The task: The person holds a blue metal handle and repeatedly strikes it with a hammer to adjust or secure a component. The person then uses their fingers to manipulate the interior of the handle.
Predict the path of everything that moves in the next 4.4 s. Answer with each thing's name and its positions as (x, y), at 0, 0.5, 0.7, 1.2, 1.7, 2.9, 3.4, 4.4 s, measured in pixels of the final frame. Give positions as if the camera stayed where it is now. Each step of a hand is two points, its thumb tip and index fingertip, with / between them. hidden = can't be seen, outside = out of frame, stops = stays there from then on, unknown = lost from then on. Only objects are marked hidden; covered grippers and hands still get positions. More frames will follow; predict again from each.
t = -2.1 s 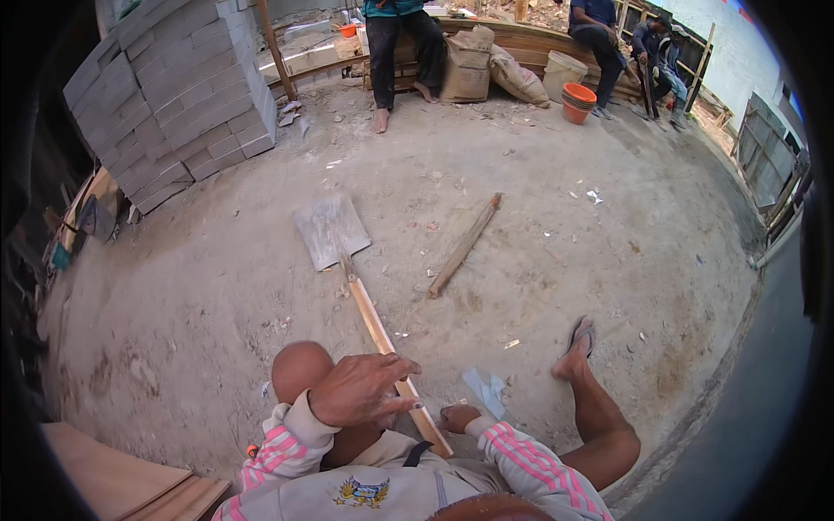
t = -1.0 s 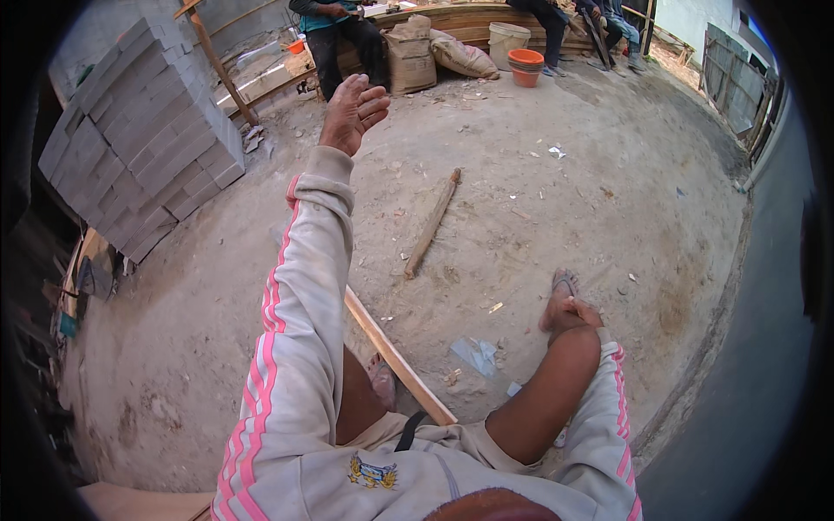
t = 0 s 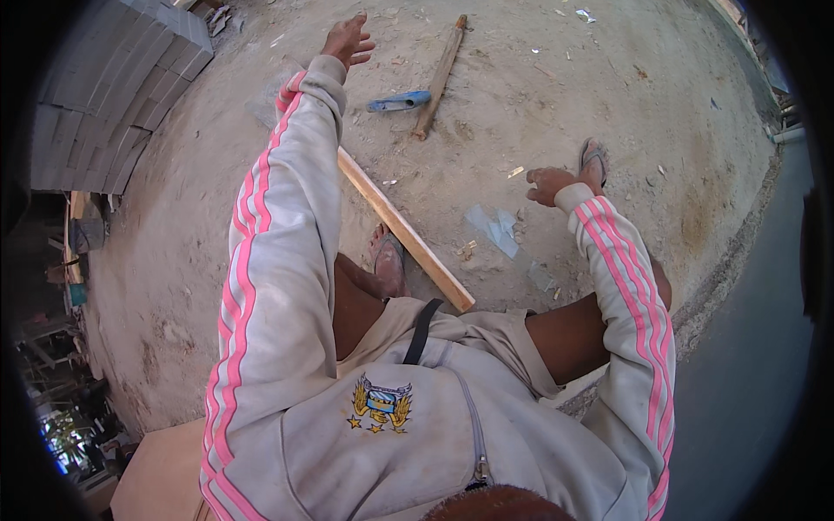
blue D-shaped shovel grip: (399, 100) (399, 100) (406, 117) (403, 151) (327, 101) (397, 21) (280, 279) (227, 63)
claw hammer with orange and black handle: hidden hidden hidden (351, 14) (351, 14) (381, 68) (433, 125) (407, 118)
left hand: (365, 14)/(357, 21) (388, 101)/(376, 73) (404, 153)/(400, 127) (418, 181)/(415, 178) (368, 109)/(364, 115) (378, 73)/(375, 86) (389, 140)/(407, 122) outside/(252, 10)
right hand: (530, 194)/(531, 181) (458, 183)/(461, 175) (461, 160)/(462, 154) (479, 118)/(478, 118) (475, 154)/(475, 156) (589, 162)/(599, 162) (410, 159)/(411, 140) (387, 142)/(401, 125)

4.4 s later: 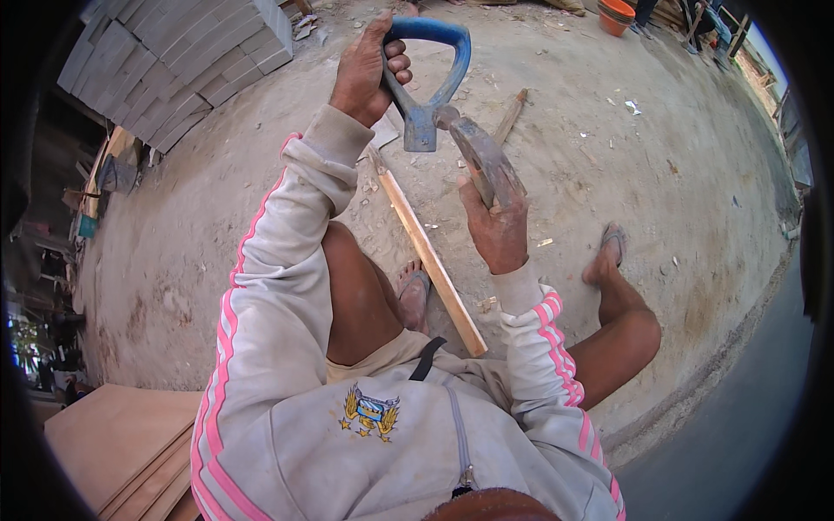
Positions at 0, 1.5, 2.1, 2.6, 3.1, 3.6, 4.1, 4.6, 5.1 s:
blue D-shaped shovel grip: (424, 76) (462, 232) (404, 191) (400, 193) (402, 194) (405, 183) (406, 190) (418, 177) (388, 204)
claw hammer with orange and black handle: (482, 169) (550, 194) (511, 195) (548, 182) (511, 187) (498, 204) (495, 207) (511, 207) (494, 215)
left hand: (388, 16)/(385, 36) (503, 206)/(508, 224) (406, 126)/(441, 158) (404, 130)/(435, 153) (412, 160)/(426, 155) (435, 206)/(432, 157) (431, 215)/(432, 169) (438, 205)/(438, 157) (418, 228)/(420, 199)
right hand: (462, 184)/(476, 174) (532, 181)/(512, 169) (498, 159)/(501, 156) (540, 154)/(543, 148) (494, 168)/(502, 161) (466, 199)/(482, 171) (467, 197)/(477, 180) (479, 194)/(494, 177) (462, 210)/(476, 181)

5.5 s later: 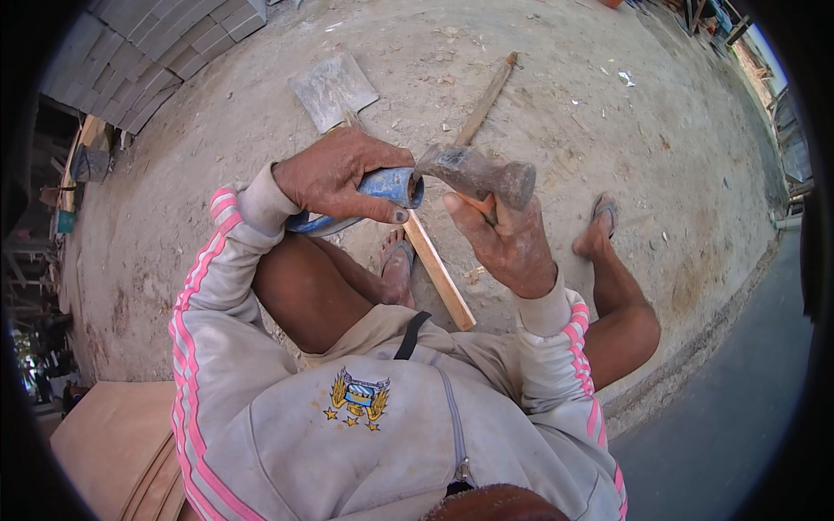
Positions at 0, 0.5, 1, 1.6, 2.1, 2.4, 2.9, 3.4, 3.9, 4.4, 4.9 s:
blue D-shaped shovel grip: (365, 195) (336, 168) (376, 189) (372, 188) (372, 199) (369, 200) (368, 214) (365, 224) (366, 216) (377, 182) (374, 181)
claw hammer with orange and black handle: (482, 202) (479, 226) (546, 214) (519, 191) (486, 206) (481, 210) (476, 214) (475, 222) (488, 213) (532, 177) (565, 189)
left hand: (398, 224)/(404, 186) (385, 190)/(380, 156) (405, 200)/(406, 171) (399, 206)/(402, 180) (405, 222)/(399, 201) (403, 222)/(399, 200) (394, 235)/(389, 215) (392, 243)/(384, 217) (399, 236)/(407, 204) (410, 187)/(410, 155) (403, 182)/(403, 155)
right hand: (453, 208)/(453, 181) (458, 223)/(455, 190) (533, 209)/(513, 213) (485, 181)/(491, 162) (447, 201)/(449, 172) (441, 205)/(441, 184) (438, 225)/(435, 199) (436, 234)/(441, 207) (453, 219)/(461, 192) (497, 176)/(509, 153) (504, 181)/(508, 137)

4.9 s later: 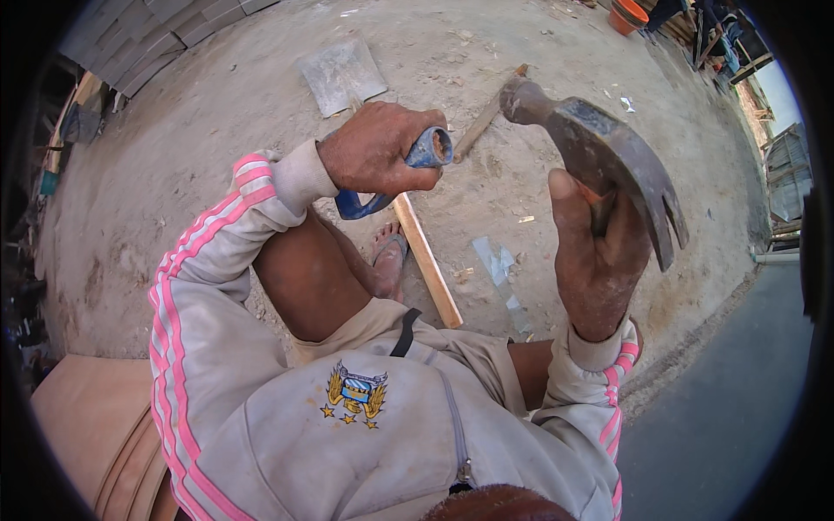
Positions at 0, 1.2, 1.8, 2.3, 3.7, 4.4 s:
blue D-shaped shovel grip: (397, 169) (407, 177) (411, 165) (397, 164) (297, 171) (396, 190)
claw hammer with orange and black handle: (597, 202) (553, 225) (529, 226) (522, 215) (422, 137) (507, 216)
left hand: (428, 174)/(429, 148) (446, 178)/(443, 155) (448, 109)/(463, 113) (451, 150)/(451, 132) (316, 72)/(321, 82) (463, 126)/(454, 142)
right hand: (541, 186)/(556, 149) (516, 197)/(523, 170) (461, 231)/(470, 203) (452, 221)/(461, 197) (487, 141)/(491, 134) (554, 196)/(569, 200)

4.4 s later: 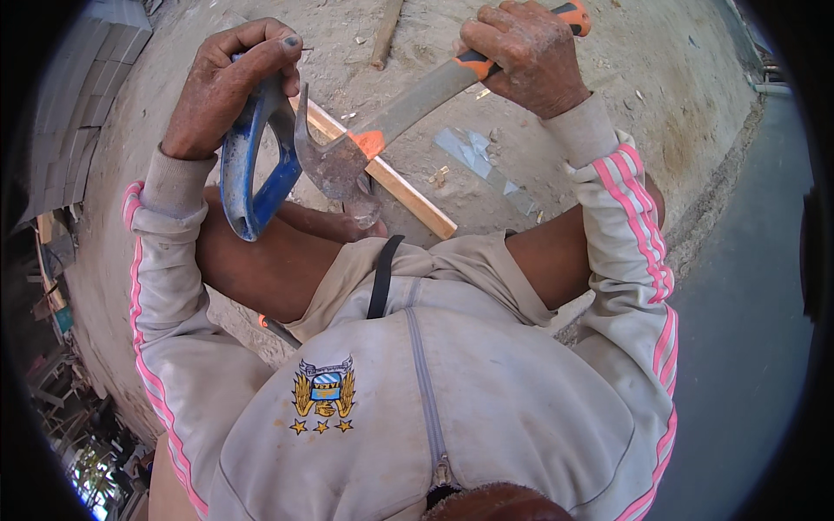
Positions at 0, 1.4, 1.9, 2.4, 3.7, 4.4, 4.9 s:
blue D-shaped shovel grip: (258, 150) (308, 94) (360, 83) (364, 77) (328, 49) (314, 66) (318, 69)
claw hammer with orange and black handle: (417, 102) (551, 107) (500, 58) (453, 52) (452, 85) (447, 89) (456, 90)
left hand: (288, 42)/(297, 62) (363, 29)/(361, 29) outside outside (369, 77)/(339, 27) (355, 93)/(331, 48) (354, 102)/(334, 57)
right hand: (467, 53)/(487, 48) (545, 142)/(549, 146) (460, 68)/(443, 80) (404, 93)/(390, 87) (405, 99)/(415, 102) (404, 110)/(422, 124) (420, 111)/(428, 130)

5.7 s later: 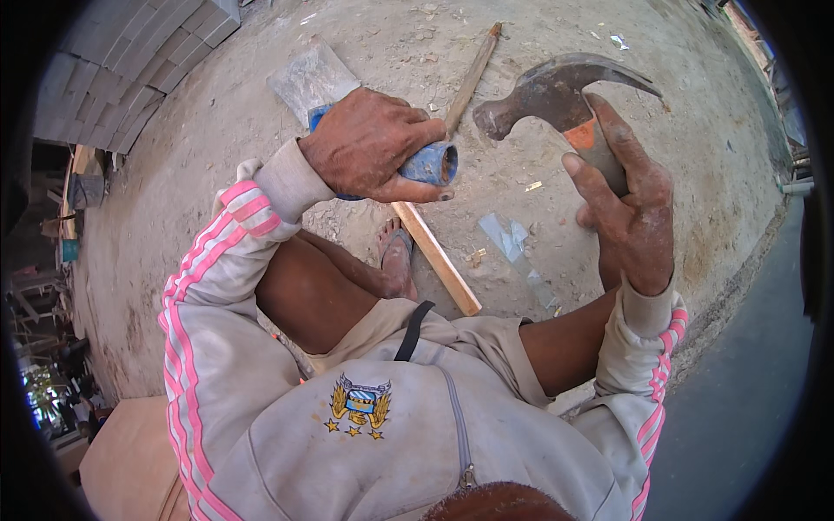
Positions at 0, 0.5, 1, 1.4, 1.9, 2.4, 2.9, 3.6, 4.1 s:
blue D-shaped shovel grip: (401, 156) (403, 165) (407, 153) (409, 147) (430, 149) (402, 172) (434, 154) (437, 172) (421, 177)
claw hammer with orange and black handle: (593, 150) (557, 174) (602, 145) (587, 157) (528, 229) (628, 141) (578, 152) (549, 181) (532, 172)
left hand: (436, 196)/(416, 146) (437, 197)/(418, 150) (441, 191)/(423, 142) (425, 88)/(425, 101) (453, 116)/(444, 125) (423, 71)/(442, 131) (452, 191)/(456, 142) (454, 208)/(450, 168) (464, 205)/(438, 169)
right hand: (561, 173)/(567, 114) (549, 177)/(548, 120) (567, 168)/(570, 114) (564, 171)/(574, 120) (499, 240)/(489, 210) (609, 125)/(616, 102) (551, 156)/(565, 127) (529, 148)/(531, 136) (497, 169)/(513, 127)

